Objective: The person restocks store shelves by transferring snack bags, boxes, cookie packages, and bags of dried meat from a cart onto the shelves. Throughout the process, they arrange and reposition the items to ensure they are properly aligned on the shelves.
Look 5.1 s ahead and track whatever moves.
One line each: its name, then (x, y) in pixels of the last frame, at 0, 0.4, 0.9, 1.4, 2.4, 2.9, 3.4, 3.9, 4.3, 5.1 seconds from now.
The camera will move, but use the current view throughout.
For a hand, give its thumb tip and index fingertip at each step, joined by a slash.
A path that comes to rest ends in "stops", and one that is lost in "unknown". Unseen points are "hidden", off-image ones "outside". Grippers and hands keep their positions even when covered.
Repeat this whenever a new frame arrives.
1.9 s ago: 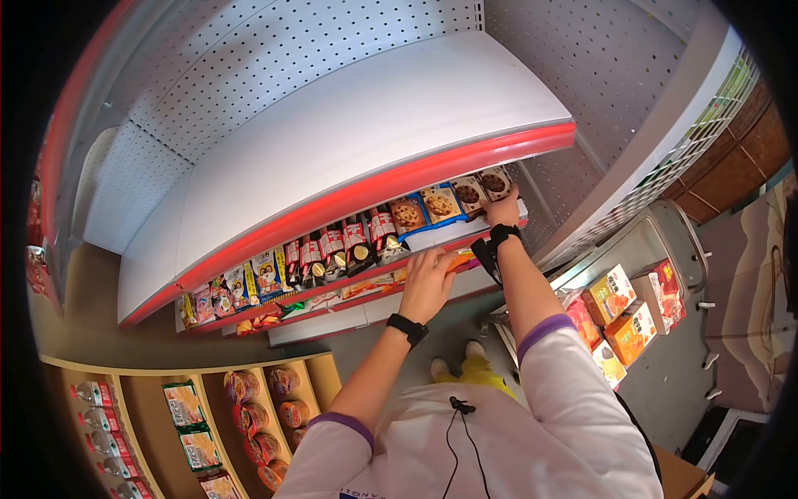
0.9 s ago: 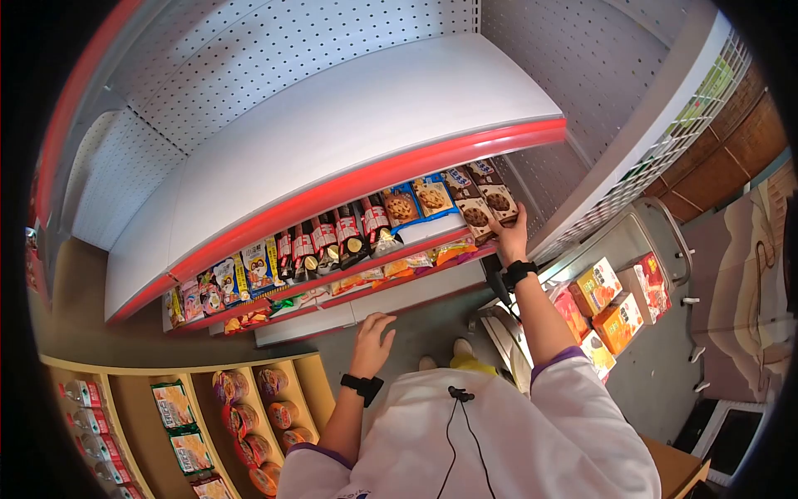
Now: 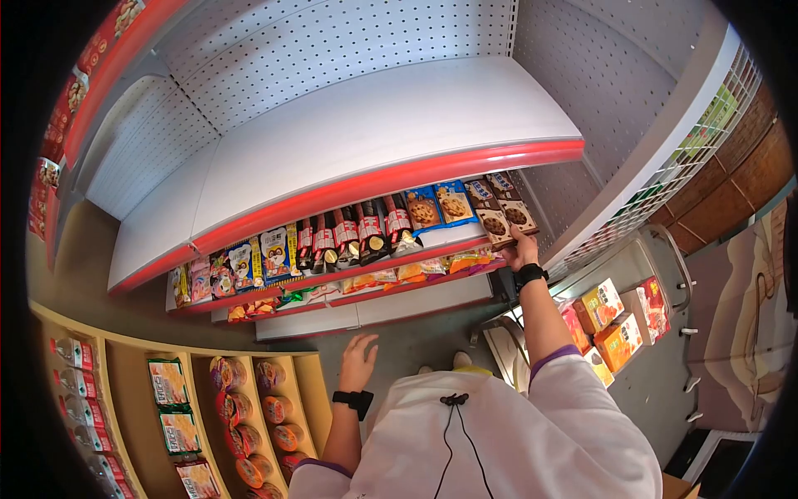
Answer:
brown cookie package: (511, 205) (525, 209) (498, 217) (532, 106) (527, 81) (516, 78) (502, 33) (495, 50) (501, 62) (485, 23)
brown cookie package: (489, 213) (509, 226) (480, 270) (487, 106) (483, 84) (473, 87) (468, 86) (468, 87) (462, 85) (441, 90)
left hand: (376, 347)/(375, 336) (382, 344)/(382, 333) (473, 357)/(458, 278) (521, 201)/(538, 154) (481, 118)/(485, 111) (475, 125)/(470, 113) (466, 123)/(458, 113) (467, 122)/(459, 111) (465, 123)/(457, 115) (437, 132)/(429, 121)
right hand: (513, 225)/(519, 229) (540, 235)/(544, 234) (547, 270)/(548, 237) (555, 145)/(556, 145) (547, 118)/(552, 102) (518, 103)/(527, 81) (493, 66)/(518, 41) (486, 59)/(502, 51) (495, 85)/(512, 67) (475, 58)/(506, 33)

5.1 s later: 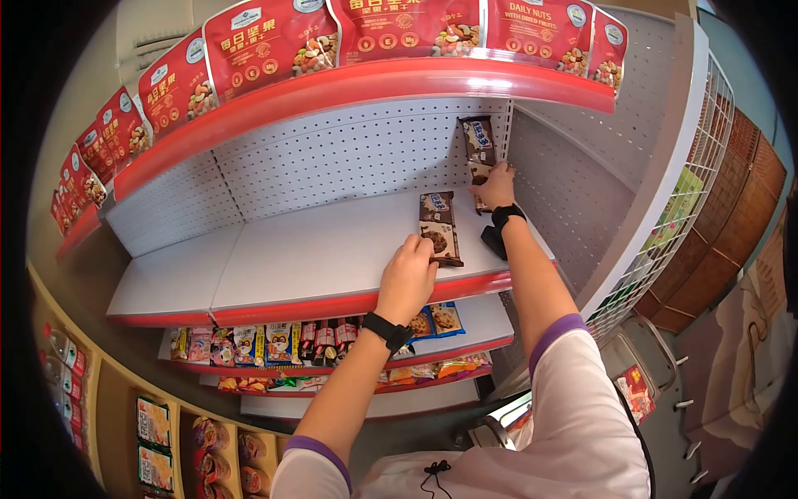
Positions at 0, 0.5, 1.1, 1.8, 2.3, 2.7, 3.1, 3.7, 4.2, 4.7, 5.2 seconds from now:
brown cookie package: (439, 228) (437, 229) (433, 199) (443, 165) (451, 166) stops
blue cookie package: (446, 319) (446, 319) (446, 319) (446, 319) (446, 319) (446, 319) (446, 319) (446, 319) (459, 322) (467, 366) (467, 365)
blue cookie package: (420, 324) (420, 324) (420, 324) (420, 324) (420, 324) (420, 324) (420, 324) (420, 324) (418, 327) (425, 328) (380, 375)
left hand: (433, 264)/(428, 256) (436, 263)/(434, 255) (436, 218)/(413, 204) (441, 174)/(437, 169) (446, 178)/(442, 173) (435, 171)/(419, 156) (398, 212)/(401, 200) (384, 388)/(390, 382) (418, 310)/(414, 316) (421, 319)/(419, 319) (371, 389)/(365, 381)
right hand: (469, 189)/(497, 165) (436, 210)/(456, 206) (448, 203)/(446, 186) (495, 354)/(496, 337) (505, 404)/(511, 391) (509, 409)/(513, 398) (488, 382)/(485, 378) (447, 317)/(459, 318) (468, 318)/(473, 321) (498, 381)/(503, 382) (511, 389)/(517, 382)

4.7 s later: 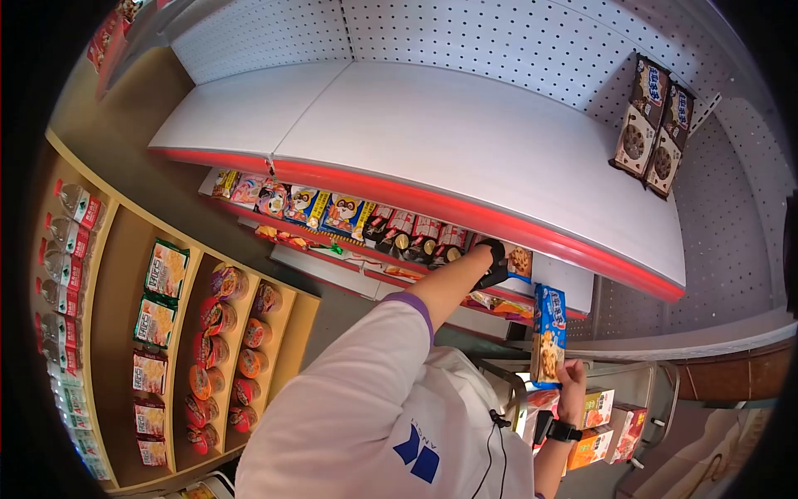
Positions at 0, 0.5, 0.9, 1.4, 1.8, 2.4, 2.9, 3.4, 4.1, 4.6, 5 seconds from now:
brown cookie package: (640, 119) (640, 119) (640, 119) (640, 119) (640, 119) (640, 119) (645, 128) (626, 159) (648, 141) (640, 101) (639, 103)
blue cookie package: (547, 336) (577, 361) (647, 110) (584, 80) (595, 83) (606, 88) stops
blue cookie package: (517, 263) (473, 324) (443, 247) (465, 54) (551, 60) (564, 64) stops
left hand: (518, 251)/(515, 249) (452, 331)/(447, 317) (393, 285)/(383, 262) (426, 78)/(412, 75) (537, 70)/(522, 65) (552, 76)/(535, 68) (556, 83)/(536, 73) (550, 82)/(527, 66) (520, 83)/(517, 76) (496, 98)/(499, 92) (485, 109)/(491, 105)
right hand: (561, 364)/(565, 368) (589, 403)/(596, 397) (649, 170)/(659, 178) (609, 124)/(616, 122) (609, 122)/(615, 124) (619, 124)/(632, 104) (652, 160)/(662, 142) (621, 178)/(643, 184) (647, 166)/(669, 156) (629, 126)/(654, 121) (635, 121)/(655, 112)

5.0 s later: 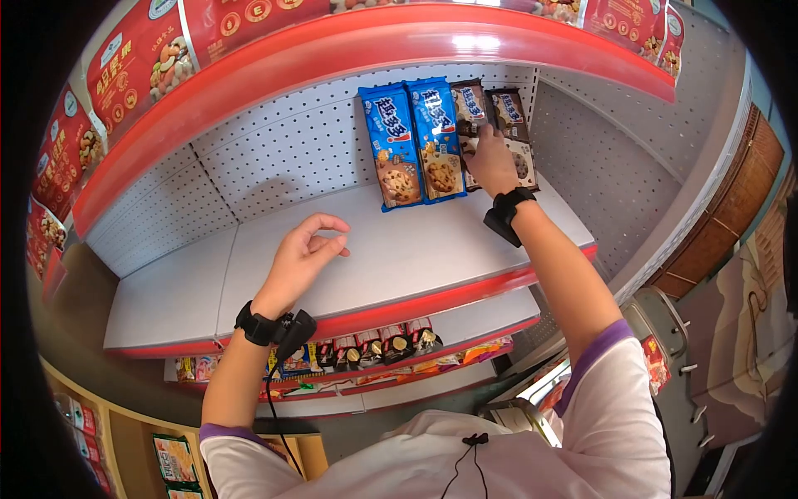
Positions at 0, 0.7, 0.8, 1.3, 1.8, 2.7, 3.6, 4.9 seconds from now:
black and red meat snack bag: (423, 334) (423, 334) (423, 334) (423, 334) (420, 330) (466, 376) (355, 171) (350, 151)
black and red meat snack bag: (395, 342) (395, 342) (395, 342) (395, 342) (390, 342) (418, 379) (265, 203) (306, 159)
left hand: (342, 240)/(346, 232) (324, 271)/(328, 267) (320, 275)/(324, 271) (369, 391)/(372, 385) (385, 338)/(378, 329) (415, 393)/(418, 382) (280, 231)/(258, 209) (305, 183)/(298, 175)
right hand: (472, 152)/(485, 131) (498, 164)/(528, 134) (497, 162)/(525, 134) (508, 297)/(503, 282) (423, 322)/(433, 310) (474, 377)/(465, 373) (347, 220)/(363, 193) (321, 225)/(311, 177)

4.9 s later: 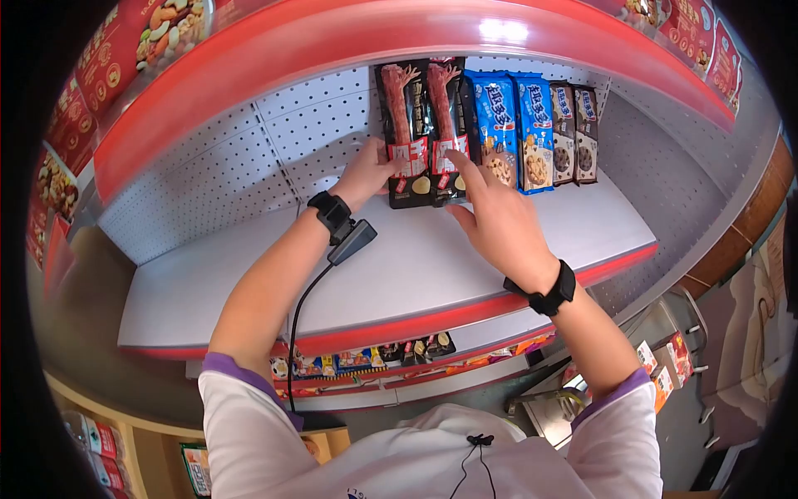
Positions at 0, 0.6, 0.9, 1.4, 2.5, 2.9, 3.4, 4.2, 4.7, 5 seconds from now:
black and red meat snack bag: (440, 346) (440, 346) (440, 346) (440, 338) (483, 356) (497, 367) (388, 191) (367, 146) (369, 149) (368, 143)
black and red meat snack bag: (416, 351) (416, 351) (416, 351) (419, 345) (414, 402) (404, 441) (291, 210) (326, 156) (330, 154) (325, 147)
left hand: (406, 161)/(390, 152) (398, 199)/(382, 172) (444, 386)/(443, 375) (412, 328)/(400, 322) (402, 426)/(408, 414) (383, 491)/(381, 458) (302, 257)/(278, 226) (328, 165)/(315, 155) (327, 166)/(314, 152) (325, 174)/(310, 155)
right hand: (460, 206)/(459, 152) (519, 374)/(509, 353) (462, 339)/(462, 328) (435, 331)/(445, 325) (511, 370)/(504, 364) (550, 395)/(530, 375) (440, 282)/(438, 237) (366, 181)/(386, 119) (371, 187)/(373, 126) (377, 214)/(368, 156)

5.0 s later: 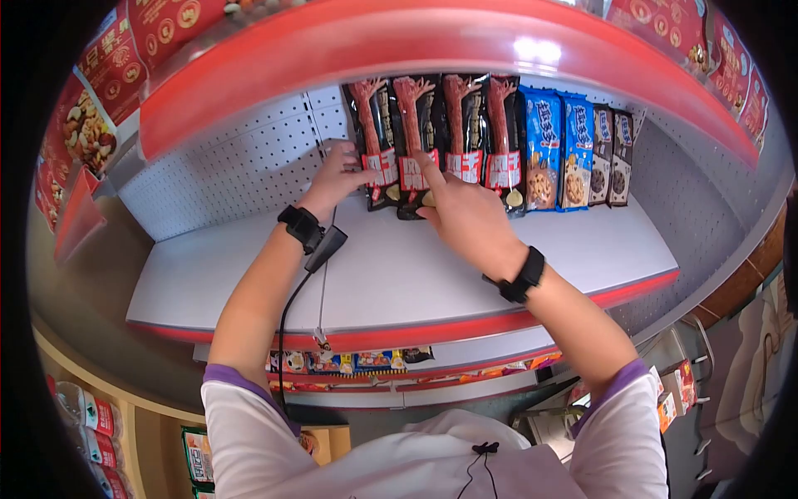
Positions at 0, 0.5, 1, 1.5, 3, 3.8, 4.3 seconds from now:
black and red meat snack bag: (418, 354) (418, 354) (415, 354) (423, 351) (477, 402) (488, 202) (485, 163)
left hand: (374, 170)/(357, 150) (389, 382)/(402, 353) (449, 424)/(449, 413) (446, 409)/(444, 400) (496, 424)/(485, 406) (505, 238)/(476, 190) (486, 172)/(458, 155)
right hand: (429, 216)/(428, 158) (459, 376)/(455, 367) (417, 350)/(424, 341) (444, 333)/(448, 327) (539, 436)/(536, 430) (544, 419)/(538, 409) (542, 409)/(538, 398)

